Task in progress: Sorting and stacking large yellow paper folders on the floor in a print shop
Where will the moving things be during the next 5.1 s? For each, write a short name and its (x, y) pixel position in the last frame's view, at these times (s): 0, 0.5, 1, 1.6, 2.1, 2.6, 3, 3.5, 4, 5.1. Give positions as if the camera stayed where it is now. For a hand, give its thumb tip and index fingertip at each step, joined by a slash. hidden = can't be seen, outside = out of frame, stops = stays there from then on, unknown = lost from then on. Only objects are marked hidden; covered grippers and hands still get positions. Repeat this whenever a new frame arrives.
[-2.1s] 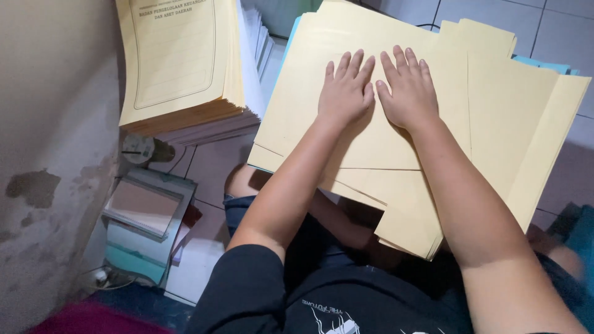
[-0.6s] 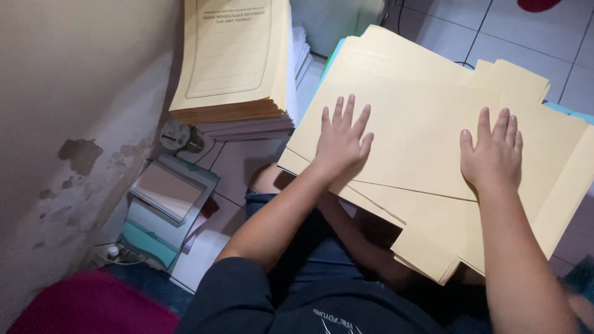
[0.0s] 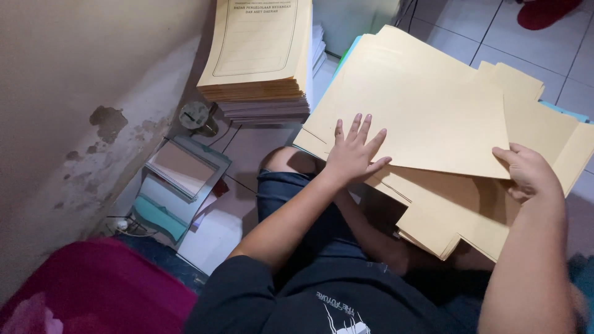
yellow paper folder: (434, 116) (433, 86) (274, 35) (257, 42) stops
yellow paper folder: (529, 130) (529, 130) (529, 130) (529, 130) (529, 130) (529, 130) (459, 142) (452, 143) (453, 134) (453, 133)
left hand: (390, 161)/(386, 130) (330, 127)/(340, 122) (224, 51)/(208, 30) (210, 67)/(205, 56) (218, 72)/(210, 56) (388, 230)/(423, 192) (388, 195)/(415, 173) (322, 116)/(311, 111) (324, 134)/(316, 132) (402, 224)/(439, 177)
right hand: (496, 148)/(506, 148) (483, 135)/(499, 111) (315, 41)/outside (295, 55)/(313, 27) (324, 64)/(342, 39) (431, 259)/(446, 209) (477, 251)/(480, 216) (537, 234)/(539, 216) (551, 213)/(558, 190) (418, 234)/(435, 201)

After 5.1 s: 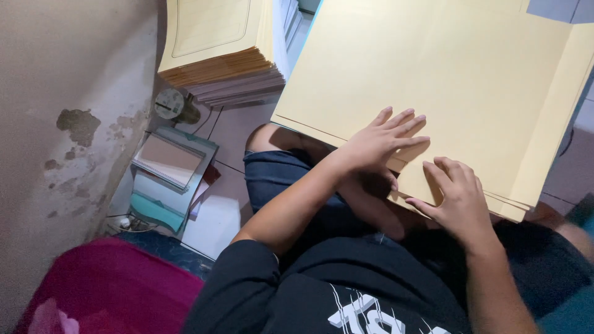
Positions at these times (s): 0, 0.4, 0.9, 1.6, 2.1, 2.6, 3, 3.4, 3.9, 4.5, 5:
yellow paper folder: (436, 88) (433, 84) (433, 85) (432, 87) (432, 84) (431, 83) (431, 83) (431, 83) (440, 72) (381, 69) (423, 90)
left hand: (394, 192)/(428, 138) (395, 190)/(427, 137) (389, 188)/(425, 140) (396, 193)/(426, 138) (415, 168)/(429, 144) (411, 149)/(426, 134) (407, 147)/(425, 131) (417, 173)/(428, 139) (432, 137)/(456, 123) (388, 151)/(400, 142) (289, 99)/(303, 93)
right hand: (410, 202)/(426, 165) (406, 197)/(422, 164) (397, 190)/(414, 165) (435, 177)/(433, 172) (425, 166)/(450, 142) (450, 157)/(480, 135) (445, 154)/(476, 130) (446, 150)/(475, 127) (541, 180)/(569, 163) (460, 156)/(498, 137) (536, 181)/(540, 161)

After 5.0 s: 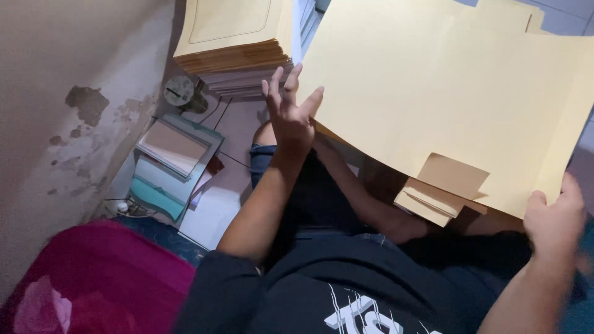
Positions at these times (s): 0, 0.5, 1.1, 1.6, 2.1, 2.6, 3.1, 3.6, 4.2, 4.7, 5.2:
yellow paper folder: (436, 97) (374, 52) (368, 57) (364, 61) (364, 58) (365, 57) (366, 54) (487, 139) (429, 107) (434, 101) (434, 101)
left hand: (307, 93)/(323, 89) (341, 131)/(375, 98) (440, 164)/(448, 129) (437, 163)/(444, 128) (438, 163)/(448, 125) (436, 177)/(445, 128) (423, 147)/(445, 136) (360, 111)/(366, 112) (410, 142)/(409, 99) (396, 73)/(385, 43) (404, 80)/(400, 50)
right hand: (540, 195)/(546, 176) (474, 156)/(471, 129) (449, 124)/(463, 100) (451, 123)/(464, 99) (480, 42)/(494, 19) (459, 108)/(473, 82) (503, 137)/(507, 110) (562, 156)/(570, 147) (483, 118)/(499, 98) (466, 69)/(487, 44) (448, 63)/(465, 39)

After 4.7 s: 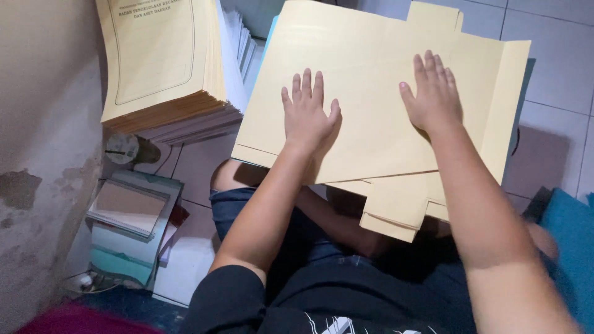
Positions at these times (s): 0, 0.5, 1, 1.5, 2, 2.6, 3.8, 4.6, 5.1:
yellow paper folder: (376, 121) (376, 121) (376, 121) (376, 121) (376, 121) (383, 121) (160, 66) (152, 69) (152, 69)
yellow paper folder: (381, 39) (381, 39) (381, 39) (381, 39) (381, 39) (381, 39) (381, 39) (381, 39) (373, 91)
stack of unfolded yellow and blue folder sheets: (381, 111) (381, 111) (381, 111) (381, 111) (381, 111) (381, 111) (381, 111) (381, 111) (372, 102)
left hand: (335, 101)/(319, 73) (345, 104)/(335, 76) (360, 158)/(343, 119) (368, 107)/(368, 77) (356, 165)/(346, 132) (313, 172)/(317, 169) (124, 105)/(111, 92) (233, 156)/(224, 130) (319, 167)/(324, 172)
right hand: (401, 85)/(414, 58) (382, 82)/(394, 56) (432, 132)/(457, 103) (374, 100)/(375, 74) (416, 134)/(442, 109) (475, 142)/(489, 115) (210, 61)/(213, 26) (317, 141)/(312, 117) (466, 180)/(475, 174)

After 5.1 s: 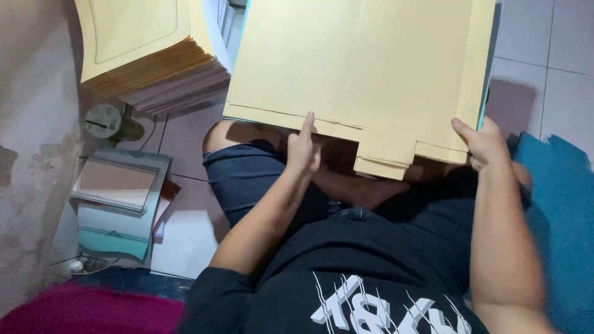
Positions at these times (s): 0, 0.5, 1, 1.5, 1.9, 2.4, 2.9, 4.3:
yellow paper folder: (357, 46) (346, 44) (353, 38) (353, 26) (354, 62) (353, 62) (345, 80) (351, 81)
stack of unfolded yellow and blue folder sheets: (357, 56) (346, 50) (353, 44) (355, 34) (358, 69) (357, 72) (348, 90) (354, 86)
left hand: (313, 116)/(317, 125) (308, 90)/(302, 114) (313, 95)/(319, 101) (311, 100)/(315, 109) (311, 131)/(314, 134) (307, 133)/(310, 133) (322, 164)/(326, 181) (367, 176)/(374, 130)
right hand: (451, 119)/(458, 115) (443, 79)/(456, 88) (449, 76)/(463, 84) (447, 85)/(456, 87) (452, 120)/(462, 119) (448, 126)/(459, 125) (447, 139)/(461, 139) (400, 144)/(405, 139)

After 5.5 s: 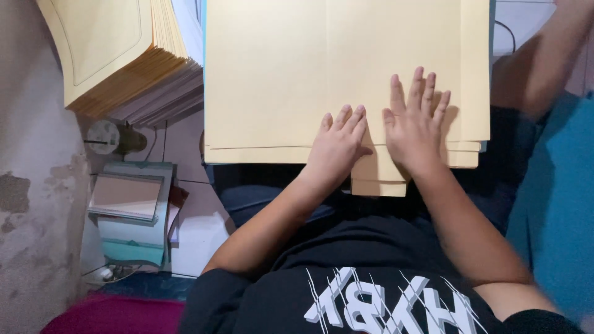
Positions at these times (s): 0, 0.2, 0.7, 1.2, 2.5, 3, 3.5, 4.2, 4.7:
yellow paper folder: (334, 60) (334, 60) (327, 57) (323, 55) (323, 56) (322, 53) (386, 95) (340, 70) (338, 77)
left hand: (370, 150)/(365, 119) (363, 141)/(366, 118) (357, 145)/(370, 124) (399, 145)/(428, 122) (400, 144)/(429, 124) (400, 141)/(428, 120) (415, 199)/(431, 195) (243, 64)/(238, 52) (342, 127)/(327, 88)
right hand: (384, 110)/(396, 79) (412, 104)/(428, 74) (456, 134)/(474, 97) (428, 99)/(439, 65) (433, 98)/(445, 60) outside (537, 83)/(534, 79) (427, 71)/(446, 35) (373, 91)/(382, 54)

